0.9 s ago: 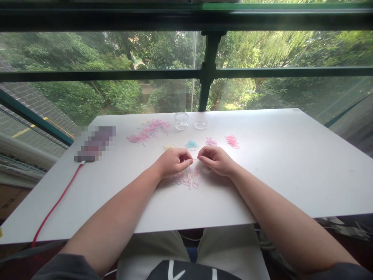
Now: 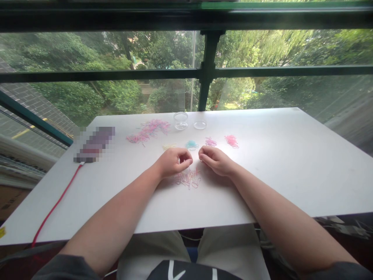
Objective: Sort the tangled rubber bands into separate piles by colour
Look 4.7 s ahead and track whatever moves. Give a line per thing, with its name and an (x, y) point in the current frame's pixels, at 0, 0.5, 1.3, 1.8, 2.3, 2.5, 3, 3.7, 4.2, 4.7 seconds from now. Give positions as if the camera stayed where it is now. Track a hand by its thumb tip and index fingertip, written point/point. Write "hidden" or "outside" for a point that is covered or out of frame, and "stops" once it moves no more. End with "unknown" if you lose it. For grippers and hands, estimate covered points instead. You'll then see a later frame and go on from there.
yellow rubber band: (194, 161) (197, 161) (192, 162) (170, 147) hidden hidden hidden hidden hidden hidden
left hand: (192, 162)/(191, 164) (196, 164)/(195, 166) (190, 162)/(190, 165) (167, 147)/(168, 148) (171, 155)/(172, 142) (173, 152)/(177, 148) (175, 154)/(178, 145) (167, 151)/(171, 141) (178, 172)/(183, 166) (178, 168)/(180, 167)
right hand: (200, 157)/(203, 161) (199, 159)/(200, 162) (201, 157)/(202, 160) (203, 159)/(205, 160) (204, 158)/(206, 161) (203, 159)/(206, 161) (204, 158)/(207, 161) (203, 170)/(197, 164) (202, 167)/(200, 168) (203, 167)/(201, 167)

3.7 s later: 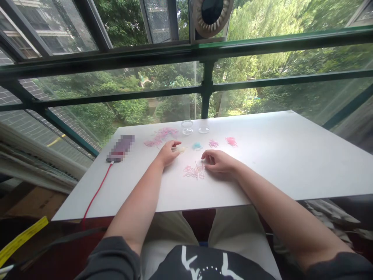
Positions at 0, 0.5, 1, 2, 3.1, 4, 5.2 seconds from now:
small rubber band: hidden hidden hidden (198, 164) (188, 148) hidden hidden
left hand: (177, 152)/(180, 144) (187, 169)/(191, 164) (187, 165)/(188, 164) (188, 164)/(188, 165) (185, 159)/(187, 160) (185, 170)/(185, 166) (190, 163)/(189, 163)
right hand: (208, 166)/(203, 162) (207, 164)/(205, 165) (208, 164)/(206, 164) (204, 166)/(198, 164) (190, 148)/(189, 150) (214, 167)/(209, 167) (192, 160)/(191, 161)

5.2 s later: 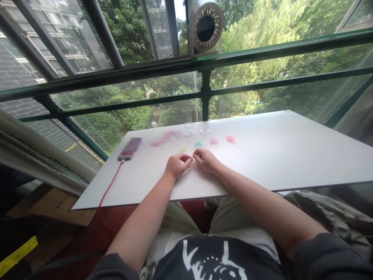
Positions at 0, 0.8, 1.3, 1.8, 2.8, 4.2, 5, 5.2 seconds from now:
yellow rubber band: (193, 158) (183, 149) (180, 147) hidden hidden hidden hidden hidden
left hand: (192, 160)/(192, 160) (181, 149)/(182, 149) (177, 148)/(180, 147) (192, 167)/(193, 159) (188, 158)/(189, 156) (188, 150)/(186, 142) (191, 155)/(186, 144) (192, 153)/(186, 143)
right hand: (195, 157)/(194, 159) (202, 157)/(201, 158) (202, 158)/(202, 158) (210, 158)/(207, 158) (201, 166)/(199, 165) (202, 163)/(202, 163) stops

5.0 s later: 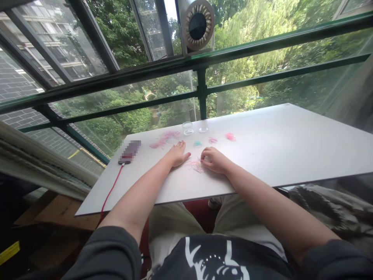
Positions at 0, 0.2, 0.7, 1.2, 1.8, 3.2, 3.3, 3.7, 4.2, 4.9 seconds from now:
yellow rubber band: hidden hidden hidden hidden (193, 160) (178, 149) (177, 148) hidden hidden hidden
yellow rubber band: hidden hidden hidden hidden hidden hidden hidden hidden (200, 161) (189, 154)
left hand: (190, 154)/(186, 144) (192, 153)/(186, 143) (167, 146)/(170, 139) (187, 157)/(187, 156) (192, 159)/(192, 161) (176, 150)/(178, 149) (173, 149)/(176, 148) (186, 156)/(188, 156) (199, 163)/(199, 162) (187, 154)/(186, 155)

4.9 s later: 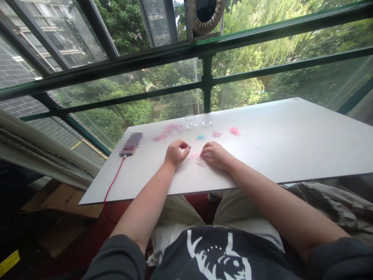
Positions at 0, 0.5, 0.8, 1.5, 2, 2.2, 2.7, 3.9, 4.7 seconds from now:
yellow rubber band: (191, 148) (181, 142) (181, 142) hidden hidden hidden hidden hidden hidden
left hand: (189, 148)/(188, 148) (177, 144)/(178, 143) (178, 143)/(179, 143) (182, 145)/(183, 143) (204, 157)/(199, 155) (200, 155)/(200, 156) (197, 154)/(199, 155) (199, 153)/(199, 153) (197, 151)/(197, 152)

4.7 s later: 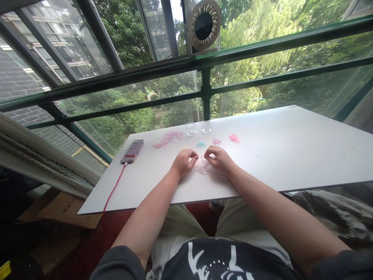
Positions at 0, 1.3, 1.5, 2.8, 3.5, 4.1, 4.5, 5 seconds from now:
yellow rubber band: (199, 158) (182, 148) (182, 150) hidden hidden hidden hidden hidden
left hand: (198, 158)/(198, 159) (178, 149)/(180, 148) (177, 149)/(179, 142) (177, 156)/(180, 147) (178, 153)/(179, 149) (179, 153)/(180, 150) (174, 151)/(179, 148) (177, 153)/(181, 151)
right hand: (206, 157)/(205, 159) (207, 157)/(206, 159) (207, 157)/(206, 159) (210, 154)/(206, 156) (210, 154)/(206, 156) (210, 154)/(206, 156) (211, 154)/(207, 156) (208, 165)/(201, 161)

